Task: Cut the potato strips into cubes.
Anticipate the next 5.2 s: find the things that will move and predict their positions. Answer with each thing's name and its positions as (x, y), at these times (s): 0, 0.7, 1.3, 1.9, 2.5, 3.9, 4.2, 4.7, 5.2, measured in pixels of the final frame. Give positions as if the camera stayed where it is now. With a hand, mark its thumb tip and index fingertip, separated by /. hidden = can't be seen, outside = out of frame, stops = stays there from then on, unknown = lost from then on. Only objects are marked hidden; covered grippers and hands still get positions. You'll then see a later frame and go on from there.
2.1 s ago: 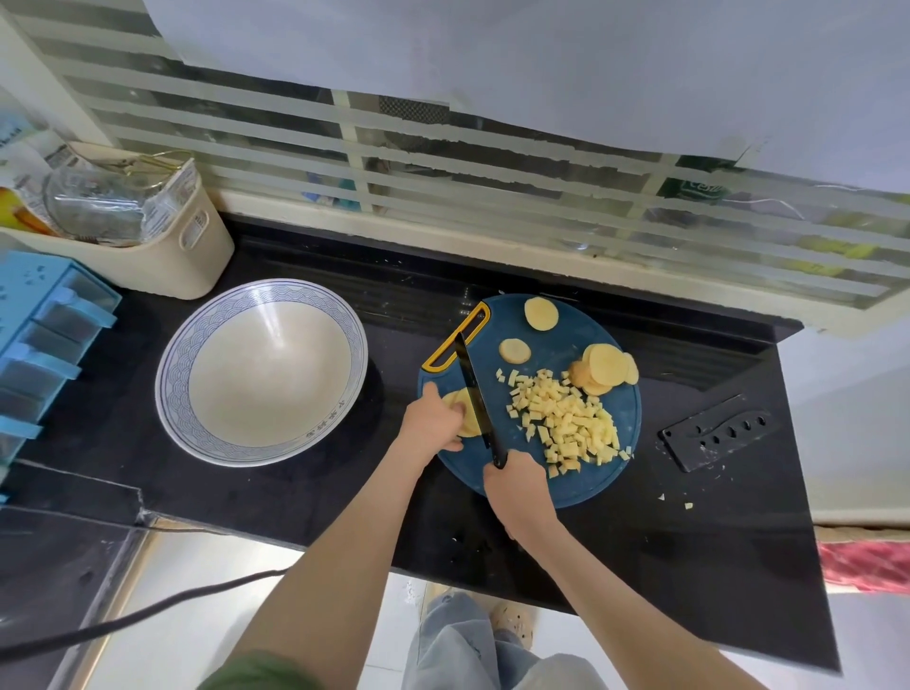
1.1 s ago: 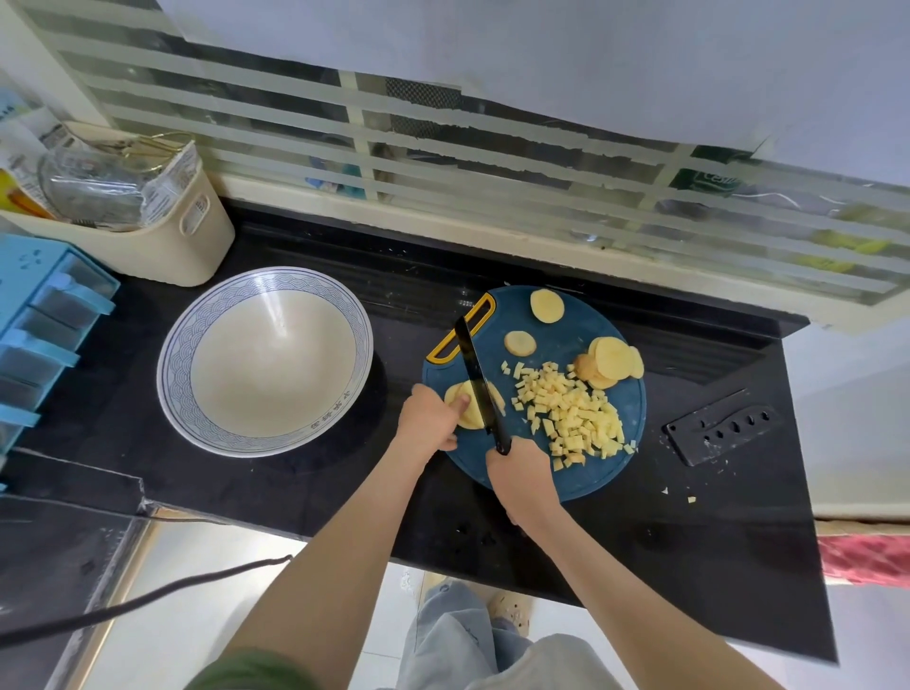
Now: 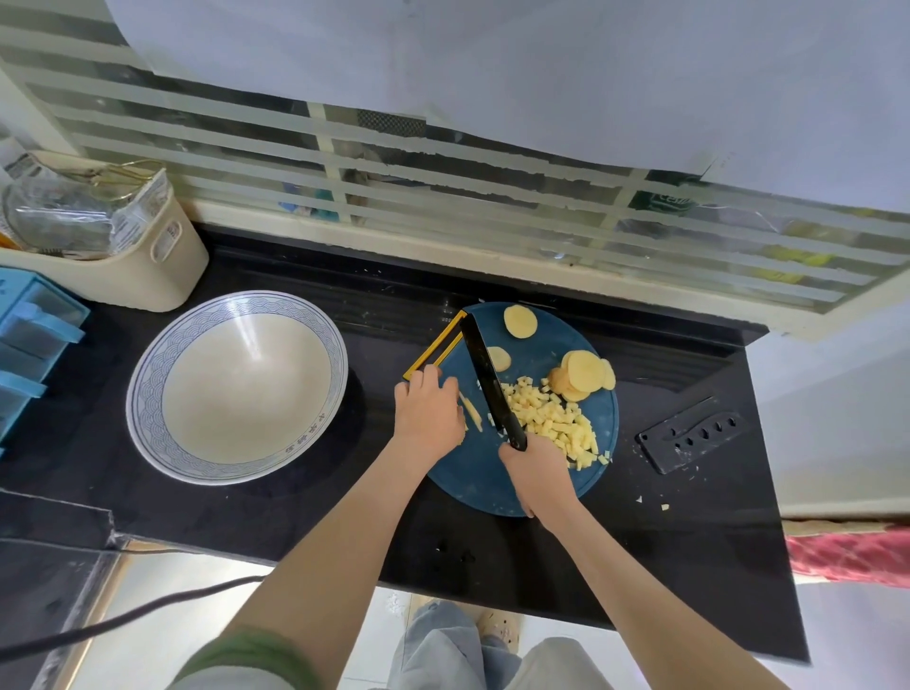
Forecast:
black kitchen knife: (492, 384) (495, 383) (495, 376) (501, 417) (463, 406) (460, 404) stops
left hand: (458, 399)/(451, 383) (468, 396)/(443, 368) (450, 385)/(457, 366) (444, 372)/(478, 349) (441, 424)/(430, 410) (435, 414)/(424, 418) stops
right hand: (506, 445)/(509, 460) (505, 441)/(509, 455) (504, 432)/(506, 445) (528, 449)/(535, 452) (482, 464)/(484, 478) (475, 464)/(478, 479) (470, 468)/(471, 481) (467, 464)/(469, 477) (474, 466)/(476, 478)

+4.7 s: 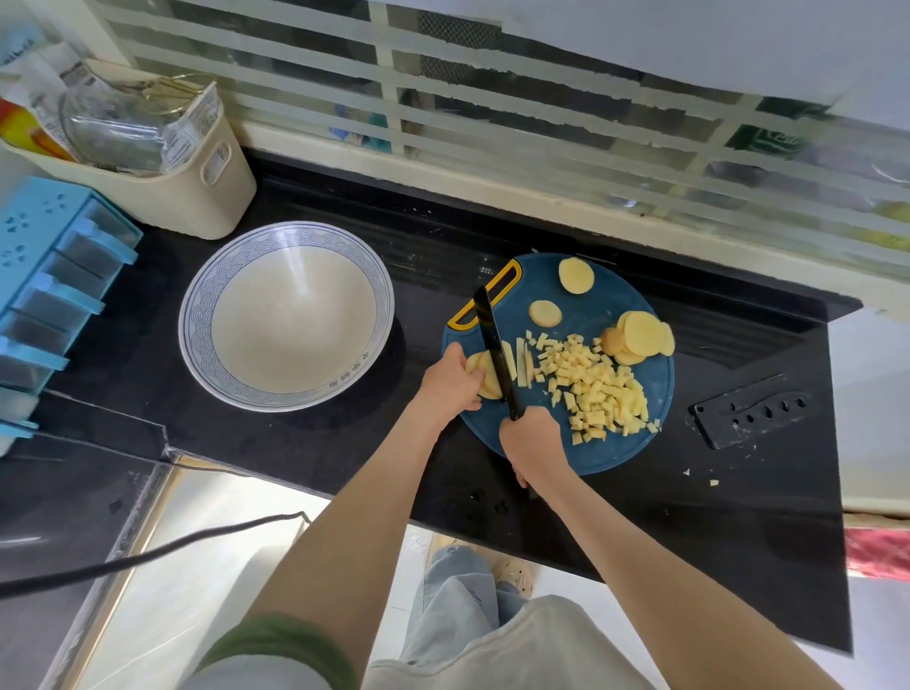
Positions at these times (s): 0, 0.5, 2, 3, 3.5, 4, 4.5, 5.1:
black kitchen knife: (499, 356) (502, 355) (494, 358) (489, 354) (530, 374) (560, 407) (556, 388) (535, 335)
bunch of potato strips: (520, 361) (520, 361) (520, 361) (520, 361) (520, 361) (538, 388) (531, 365) (527, 356)
left hand: (478, 366)/(468, 369) (479, 366)/(467, 369) (481, 372)/(468, 372) (480, 373)/(470, 370) (463, 358)/(455, 358) (538, 378)/(545, 357) (505, 314)/(502, 289) (458, 284)/(522, 306)
right hand: (508, 419)/(509, 432) (516, 422)/(518, 433) (514, 423)/(513, 436) (511, 416)/(512, 428) (559, 409)/(565, 416) (588, 422)/(594, 417) (574, 403)/(585, 408) (533, 401)/(562, 422)

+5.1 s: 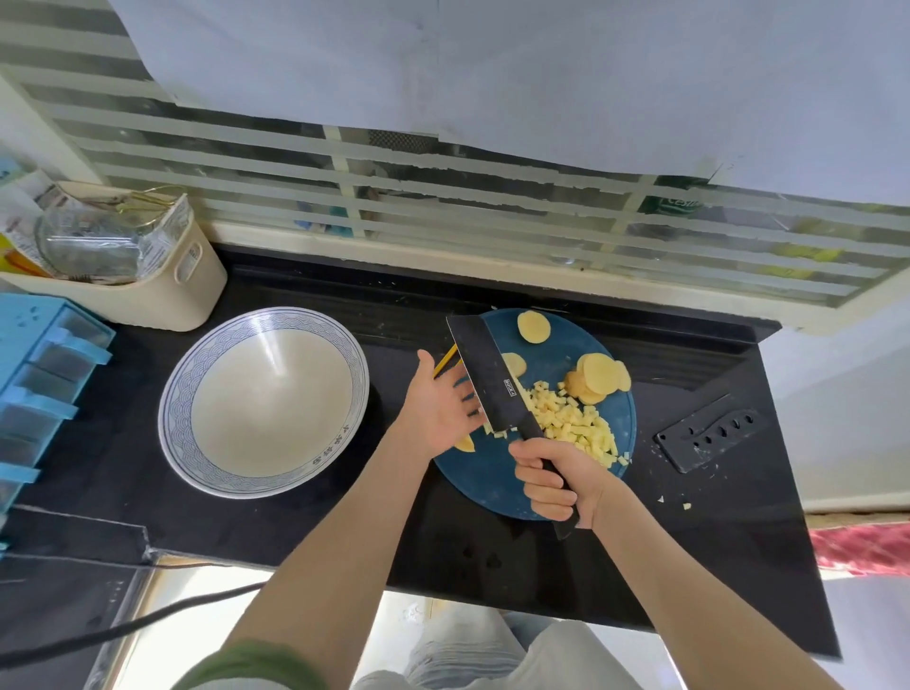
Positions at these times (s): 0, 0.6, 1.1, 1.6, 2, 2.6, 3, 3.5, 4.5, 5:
black kitchen knife: (500, 390) (514, 381) (529, 367) (531, 364) (533, 369) (545, 369) (562, 371) (524, 393) (474, 415) (468, 412)
left hand: (426, 349)/(486, 362) (440, 351)/(521, 377) (450, 349)/(522, 383) (478, 376)/(483, 384) (477, 393)/(481, 367) (521, 380)/(524, 382) (496, 385)/(503, 393) (446, 400)/(445, 390) (459, 422)/(442, 425) (468, 427)/(452, 429)
right hand: (507, 451)/(536, 468) (527, 441)/(553, 459) (537, 424)/(563, 442) (537, 419)/(563, 438) (537, 422)/(562, 441) (543, 424)/(569, 445) (557, 422)/(580, 443) (531, 449)/(558, 469) (503, 468)/(508, 482) (494, 465)/(499, 479)

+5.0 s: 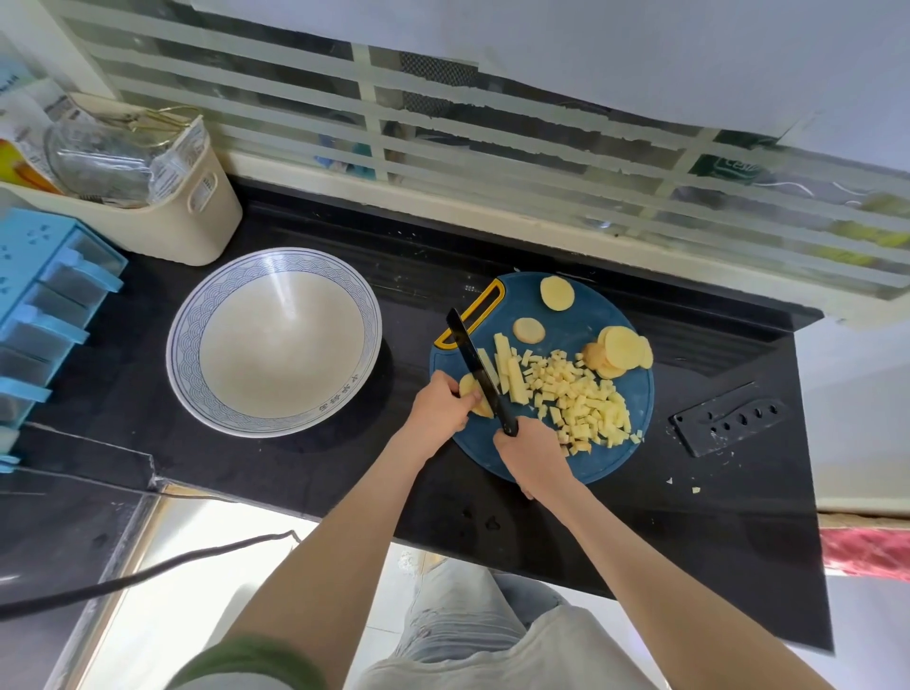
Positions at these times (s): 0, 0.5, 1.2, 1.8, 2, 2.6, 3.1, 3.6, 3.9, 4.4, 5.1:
black kitchen knife: (481, 374) (495, 368) (493, 371) (486, 377) (483, 379) (485, 362) (508, 391) (512, 410) (508, 409) (536, 382) (532, 381)
left hand: (480, 389)/(462, 390) (481, 383)/(457, 385) (461, 387)/(456, 394) (474, 384)/(459, 394) (475, 383)/(458, 394) (478, 384)/(462, 398) (477, 359)/(501, 369) (483, 384)/(519, 389) (478, 389)/(512, 387) (451, 354)/(439, 356) (470, 367)/(452, 356)
right hand: (502, 430)/(506, 444) (513, 429)/(518, 445) (509, 434)/(515, 448) (512, 441)/(516, 452) (506, 440)/(511, 450) (515, 417)/(521, 433) (538, 414)/(552, 414) (544, 425)/(556, 418) (540, 430)/(550, 416) (552, 405)/(560, 417) (546, 412)/(552, 424)

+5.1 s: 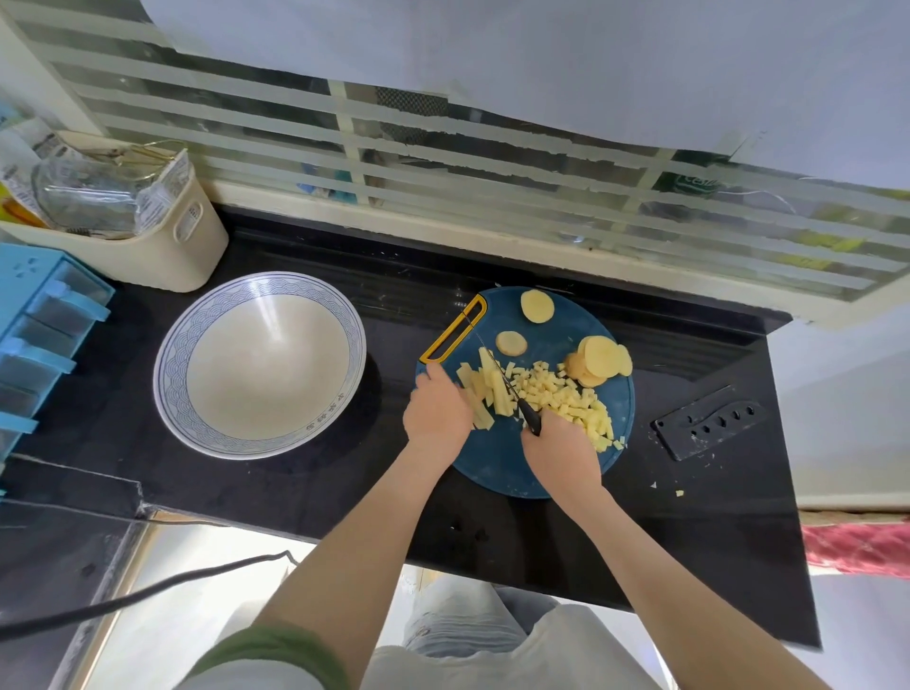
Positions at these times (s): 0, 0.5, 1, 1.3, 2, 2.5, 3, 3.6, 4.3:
black kitchen knife: (515, 393) (470, 393) (463, 408) (473, 400) (469, 406) (459, 408) (453, 392) (452, 404) (465, 378)
stacked potato slices: (468, 405) (459, 418) (455, 421) (455, 423) (454, 422) (453, 424) (450, 424) (447, 427) (441, 422)
left hand: (454, 382)/(437, 371) (448, 408)/(446, 413) (452, 419)/(448, 408) (446, 418)/(444, 421) (444, 420)/(447, 428) (442, 421)/(446, 425) (439, 424)/(448, 422) (436, 422)/(446, 424) (435, 423)/(437, 424)
right hand: (529, 422)/(536, 434) (501, 451)/(506, 463) (493, 463)/(500, 477) (503, 453)/(507, 468) (495, 465)/(500, 481) (492, 467)/(498, 482) (479, 451)/(482, 464) (484, 462)/(486, 475) (488, 447)/(502, 456)

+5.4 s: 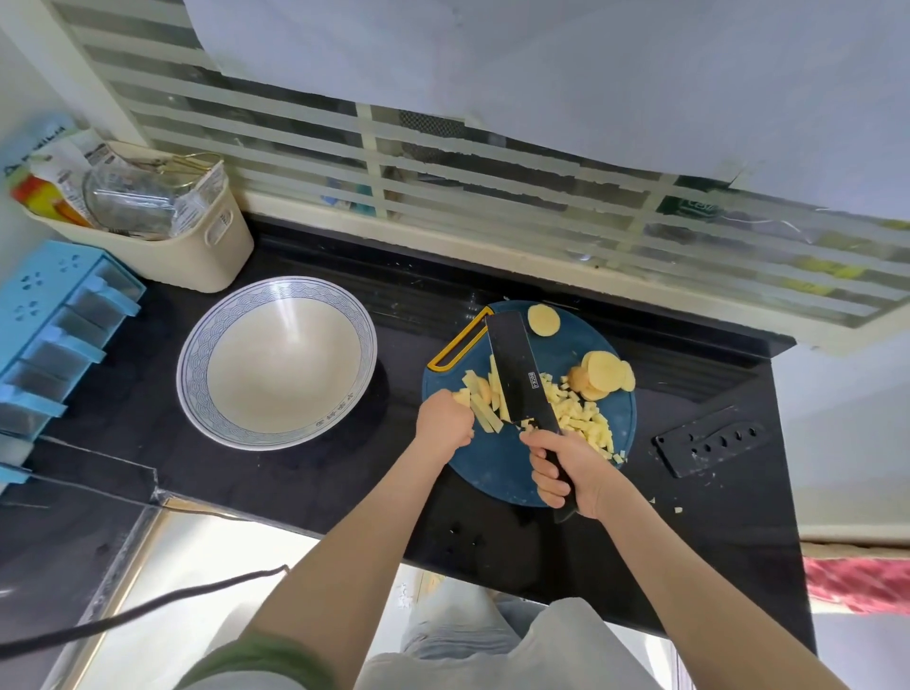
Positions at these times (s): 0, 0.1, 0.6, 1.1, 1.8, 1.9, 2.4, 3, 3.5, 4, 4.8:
black kitchen knife: (522, 378) (517, 381) (533, 370) (537, 360) (544, 365) (532, 372) (534, 383) (540, 379) (537, 373) (521, 386) (521, 390)
bunch of potato strips: (483, 398) (483, 398) (483, 398) (490, 391) (502, 377) (497, 374) (502, 378) (498, 401) (503, 398) (502, 392) (491, 392)
left hand: (465, 420)/(461, 412) (463, 418)/(454, 408) (459, 393)/(446, 395) (462, 406)/(425, 404) (503, 400)/(459, 376) (492, 397)/(453, 374) (498, 372)/(482, 352) (495, 367)/(484, 362) (514, 394)/(490, 370) (505, 399)/(490, 377) (497, 391)/(454, 369)
right hand: (521, 438)/(544, 459) (517, 440)/(539, 462) (530, 430)/(550, 452) (538, 424)/(552, 442) (549, 422)/(556, 439) (545, 426)/(552, 443) (538, 436)/(542, 451) (539, 430)/(543, 446) (537, 424)/(540, 441) (525, 435)/(531, 454) (532, 443)/(534, 461)

